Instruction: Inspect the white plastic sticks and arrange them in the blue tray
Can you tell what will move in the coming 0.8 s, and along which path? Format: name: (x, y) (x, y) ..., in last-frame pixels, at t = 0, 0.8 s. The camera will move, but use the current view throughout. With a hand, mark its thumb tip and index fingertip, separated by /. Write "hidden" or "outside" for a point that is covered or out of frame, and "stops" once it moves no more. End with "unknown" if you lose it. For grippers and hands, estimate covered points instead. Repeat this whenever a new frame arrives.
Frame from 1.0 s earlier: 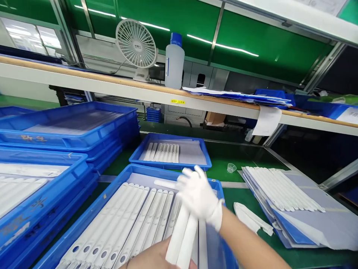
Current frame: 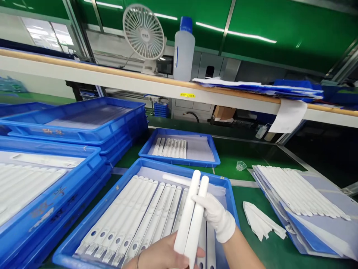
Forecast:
white plastic stick: (187, 214) (184, 222)
right hand: (195, 197)/(191, 201) (191, 198)/(192, 190)

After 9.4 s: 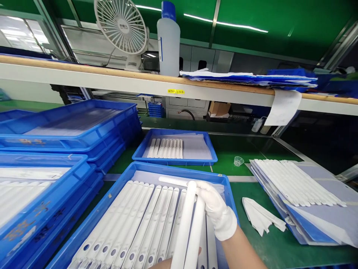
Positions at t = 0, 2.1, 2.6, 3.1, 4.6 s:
white plastic stick: (184, 228) (186, 195) (186, 194) (186, 194) (181, 196)
white plastic stick: (195, 233) (194, 208) (194, 208) hidden hidden
white wiping cloth: (261, 217) hidden (238, 160) hidden (190, 188)
left hand: (214, 256)/(218, 240) (190, 185)/(189, 188) unknown

